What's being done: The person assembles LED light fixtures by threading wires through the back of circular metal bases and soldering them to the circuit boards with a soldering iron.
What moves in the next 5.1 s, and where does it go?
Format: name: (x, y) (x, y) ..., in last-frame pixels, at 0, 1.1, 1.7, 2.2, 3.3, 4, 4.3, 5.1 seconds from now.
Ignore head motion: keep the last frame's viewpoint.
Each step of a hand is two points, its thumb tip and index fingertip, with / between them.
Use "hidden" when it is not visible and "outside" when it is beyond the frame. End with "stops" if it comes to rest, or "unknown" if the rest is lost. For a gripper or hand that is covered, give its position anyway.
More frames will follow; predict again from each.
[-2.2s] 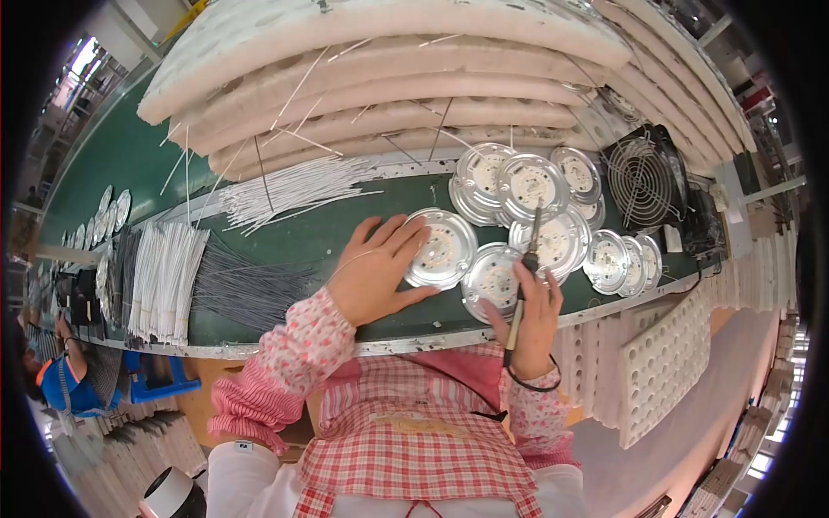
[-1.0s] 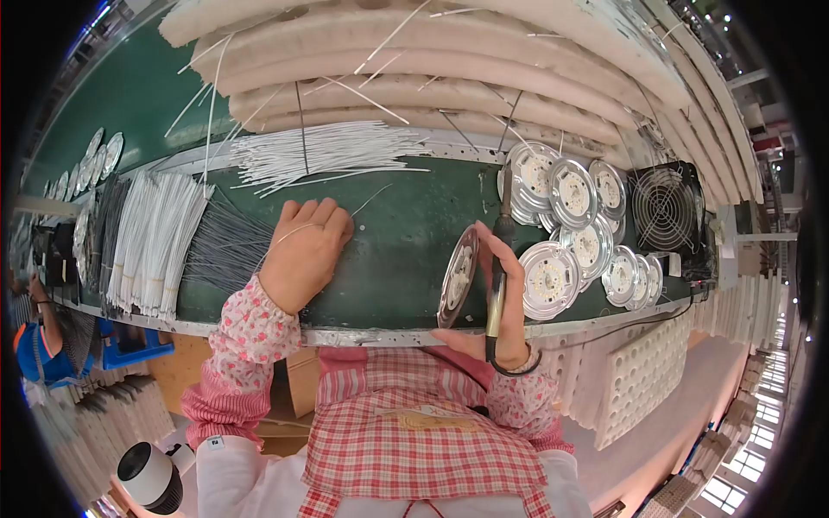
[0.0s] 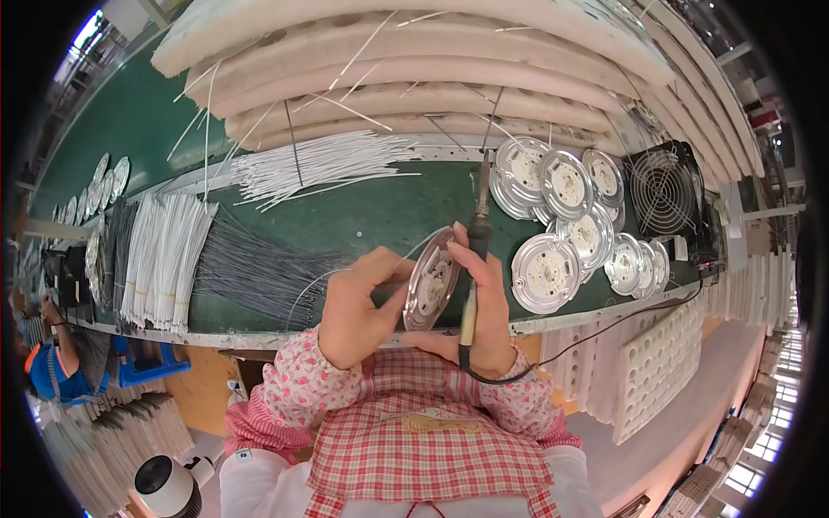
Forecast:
soldering iron: (478, 240) (499, 307) (503, 284) (503, 295) (507, 275) (487, 264) (472, 269) (479, 240)
round metal LED base: (431, 280) (427, 271) (427, 271) (428, 273) (467, 261) (463, 268) (448, 279) (441, 274)
thin silver solder wire: (342, 269) (338, 285) (348, 281) (350, 308) (361, 237) (366, 279) (363, 272) (343, 269)
gray lead wire: (386, 285) (316, 284) hidden hidden hidden (445, 248) hidden hidden
white lead wire: hidden hidden hidden hidden (330, 242) (338, 278) (328, 279) (322, 282)
left hand: (414, 287)/(414, 273) (405, 292)/(396, 301) (416, 287)/(403, 295) (396, 294)/(421, 266) (440, 243)/(437, 234) (434, 280)/(446, 267) (423, 285)/(431, 273) (429, 285)/(420, 276)
right hand: (404, 334)/(453, 245) (484, 308)/(474, 297) (498, 276)/(484, 276) (498, 287)/(484, 284) (485, 286)/(494, 260) (464, 297)/(472, 262) (428, 329)/(455, 275) (413, 322)/(470, 227)

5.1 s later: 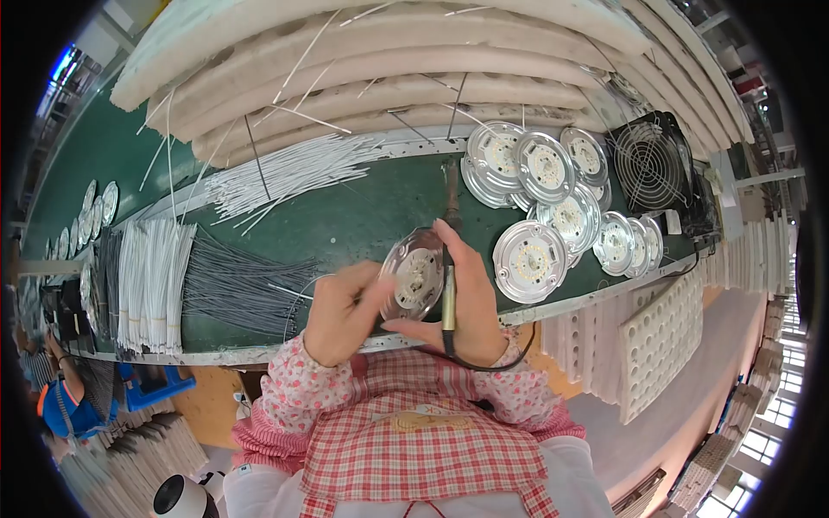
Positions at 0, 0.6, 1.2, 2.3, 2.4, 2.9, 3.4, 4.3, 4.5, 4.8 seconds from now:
soldering iron: (451, 236) (463, 286) (474, 318) (447, 261) (449, 258) (581, 225) (583, 248) (457, 220) (490, 227) (503, 243)
round metal LED base: (414, 275) (408, 281) (411, 281) (406, 283) (408, 282) (484, 32) hidden hidden hidden hidden
round metal LED base: (530, 262) (530, 262) (530, 262) (530, 262) (530, 262) (530, 262) (533, 260) (426, 251) (450, 274) (462, 295)
thin silver solder wire: (316, 278) (335, 296) (331, 283) (341, 323) hidden hidden hidden (237, 250) (245, 260) (349, 280)
gray lead wire: hidden hidden hidden hidden hidden hidden hidden (277, 255) (297, 265) (419, 297)
left hand: (404, 287)/(395, 278) (389, 295)/(403, 275) (395, 299)/(385, 300) (375, 310)/(402, 275) (375, 306)/(399, 272) (493, 8)/outside outside (284, 253)/(282, 246) (312, 258)/(313, 250) (423, 305)/(432, 292)
right hand: (392, 325)/(439, 223) (442, 310)/(447, 279) (467, 322)/(454, 308) (410, 321)/(434, 260) (401, 327)/(430, 256) (484, 293)/(569, 222) (516, 287)/(582, 238) (408, 290)/(444, 215) (422, 331)/(482, 226) (432, 363)/(495, 247)

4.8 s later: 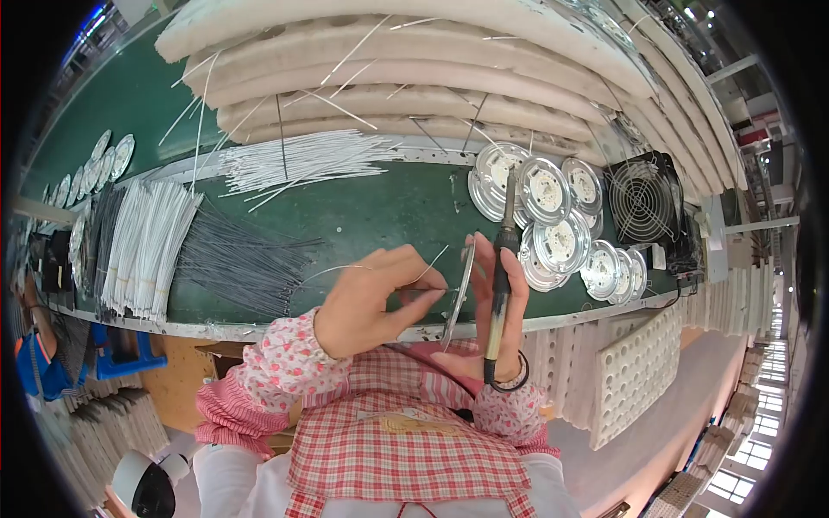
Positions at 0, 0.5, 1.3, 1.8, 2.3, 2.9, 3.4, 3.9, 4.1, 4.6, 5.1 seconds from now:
soldering iron: (505, 249) (487, 244) (466, 237) (464, 237) (494, 297) (501, 272) (502, 301) (470, 259) (471, 258) (551, 262) (454, 320)
round metal LED base: (460, 294) (469, 289) (426, 279) (426, 261) (430, 262) (430, 262) (431, 267) (429, 267) (430, 268) (380, 234) (384, 254)
thin silver solder wire: (356, 265) (356, 256) (332, 262) (344, 242) (351, 251) (362, 248) (342, 276) (330, 279) (329, 281) (323, 286) (310, 241)
gray lead wire: (421, 290) (416, 278) (378, 280) (348, 271) (319, 261) hidden hidden hidden hidden hidden (422, 315)
left hand: (424, 298)/(434, 287) (434, 287)/(442, 276) (403, 281)/(406, 272) (427, 259)/(406, 233) (409, 274)/(399, 272) (415, 274)/(403, 272) (403, 312)/(426, 260) (397, 308)/(424, 263) (384, 287)/(425, 259) (377, 271)/(391, 248) (360, 267)/(358, 260)
right hand: (424, 357)/(498, 251) (481, 358)/(488, 235) (407, 333)/(449, 238) (408, 298)/(453, 229) (483, 298)/(477, 284) (502, 263)/(484, 262) (500, 294)/(483, 289) (416, 309)/(459, 254) (422, 308)/(467, 251) (513, 286)/(537, 262) (445, 326)/(447, 300)

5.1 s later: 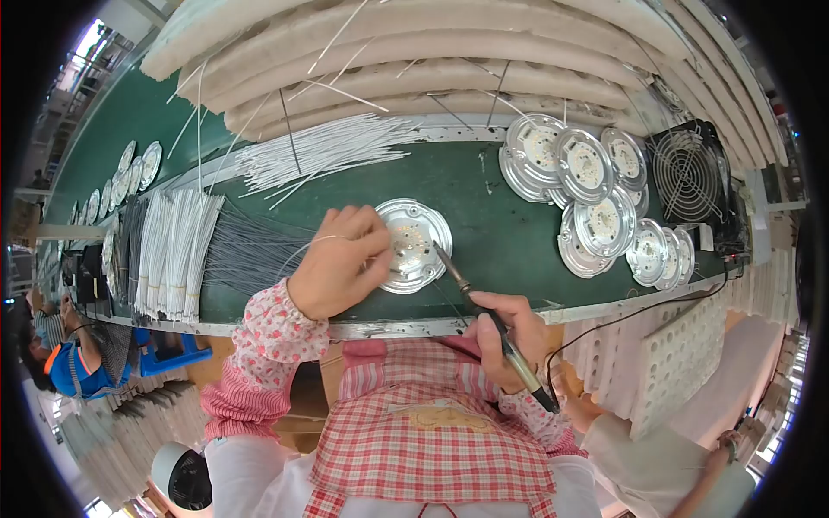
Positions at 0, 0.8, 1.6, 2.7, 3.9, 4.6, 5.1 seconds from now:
soldering iron: (486, 315) (454, 321) (441, 231) (463, 218) (493, 236) (507, 229) (486, 229)
round metal LED base: (408, 245) (407, 244) (404, 245) (434, 259) (473, 273) (459, 273) (441, 254)
thin silver solder wire: (329, 237) (339, 249) (334, 232) (312, 185) (368, 248) (362, 233) (359, 224)
white lead wire: hidden hidden hidden (332, 130) (344, 245) (405, 257) (325, 256)
left hand: (384, 260)/(381, 253) (399, 260)/(394, 254) (397, 252)/(390, 243) (359, 124)/(354, 117) (445, 276)/(452, 260) (432, 256)/(438, 260) (443, 240)/(421, 213)
right hand: (477, 321)/(478, 293) (445, 320)/(440, 299) (392, 289)/(425, 226) (413, 299)/(451, 216) (491, 332)/(488, 215) (424, 330)/(487, 227) (432, 291)/(474, 222)

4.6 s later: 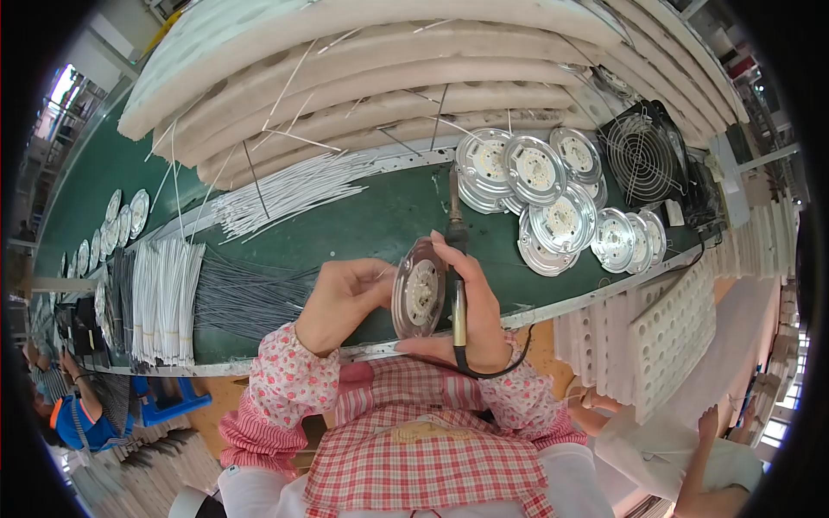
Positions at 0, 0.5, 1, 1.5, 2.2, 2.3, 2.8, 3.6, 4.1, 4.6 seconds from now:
soldering iron: (457, 243) (443, 246) (469, 304) (473, 302) (478, 296) (477, 296) (448, 250) (646, 3) outside outside
round metal LED base: (420, 290) (405, 275) (409, 274) (409, 274) (408, 272) (409, 272) (404, 274) (572, 38) outside hidden
thin silver solder wire: (330, 265) (327, 258) (339, 272) (332, 279) (322, 307) (323, 308) (322, 307) hidden hidden hidden
white lead wire: (373, 282) (301, 291) (300, 288) (300, 288) (300, 290) (300, 290) (290, 292) hidden hidden hidden
round metal LED base: hidden hidden hidden hidden (142, 213) (142, 213) (142, 213) (143, 208) (115, 205) (108, 212)
left hand: (395, 278)/(403, 280) (405, 262)/(382, 240) (391, 281)/(386, 272) (399, 275)/(391, 265) (384, 299)/(397, 265) (380, 301)/(400, 265) (378, 297)/(398, 267) (155, 205)/(118, 212) (142, 225)/(126, 211) (116, 217)/(107, 213)
right hand: (397, 346)/(438, 244) (403, 310)/(430, 241) (465, 314)/(454, 295) (468, 309)/(453, 297) (482, 288)/(465, 285) (483, 291)/(464, 286) (419, 304)/(436, 251) (551, 108)/outside outside unknown

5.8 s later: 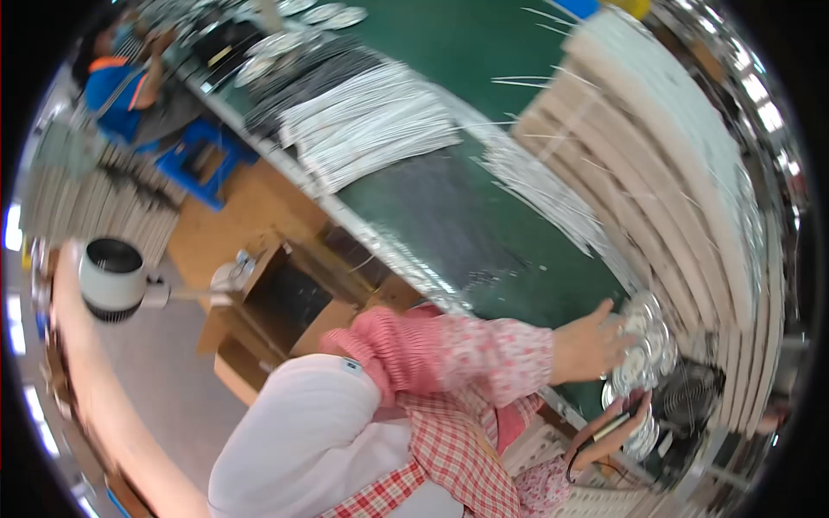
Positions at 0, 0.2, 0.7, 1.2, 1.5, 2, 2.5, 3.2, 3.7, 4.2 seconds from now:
soldering iron: (622, 414) (617, 399) (581, 395) (578, 423) (579, 420) (569, 433) (590, 391) (612, 479) (605, 471) (591, 431)
thin silver solder wire: hidden hidden hidden hidden hidden hidden hidden hidden (521, 459) (303, 329)
left hand: (598, 367)/(618, 355) (380, 259)/(379, 256) (332, 262)/(321, 256) (333, 257)/(333, 253) (409, 278)/(409, 280) (406, 265)/(404, 268) (382, 261)/(392, 267) (55, 148)/(79, 80) (527, 467)/(550, 453) (272, 284)/(265, 276)
right hand: (622, 402)/(647, 392) (612, 392)/(636, 377) (581, 378)/(609, 368) (584, 404)/(609, 395) (579, 409)/(607, 398) (575, 422)/(598, 410) (566, 381)/(586, 371) (588, 483)/(592, 482) (560, 488)/(577, 492) (569, 452)/(577, 445)

